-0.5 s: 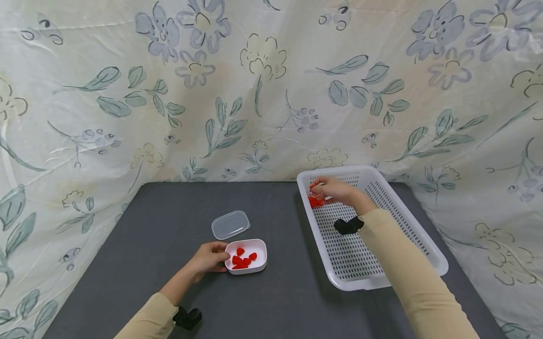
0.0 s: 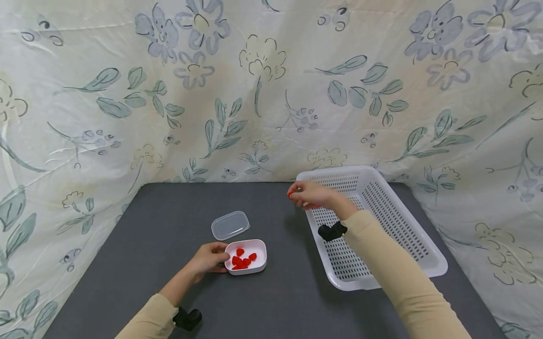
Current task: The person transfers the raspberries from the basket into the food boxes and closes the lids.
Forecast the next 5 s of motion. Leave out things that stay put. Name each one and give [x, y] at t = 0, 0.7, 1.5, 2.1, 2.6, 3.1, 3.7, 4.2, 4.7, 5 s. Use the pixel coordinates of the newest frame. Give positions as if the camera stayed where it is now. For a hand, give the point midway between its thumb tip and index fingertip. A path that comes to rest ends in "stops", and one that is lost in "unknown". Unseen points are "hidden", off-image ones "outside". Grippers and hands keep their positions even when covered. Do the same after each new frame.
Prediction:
red raspberry: [291, 194] [263, 213] [245, 245] [246, 249] stops
right hand: [291, 196] [265, 216] [247, 249] [247, 250] [255, 223] [282, 192] [309, 186] [325, 194] [329, 198] [327, 200]

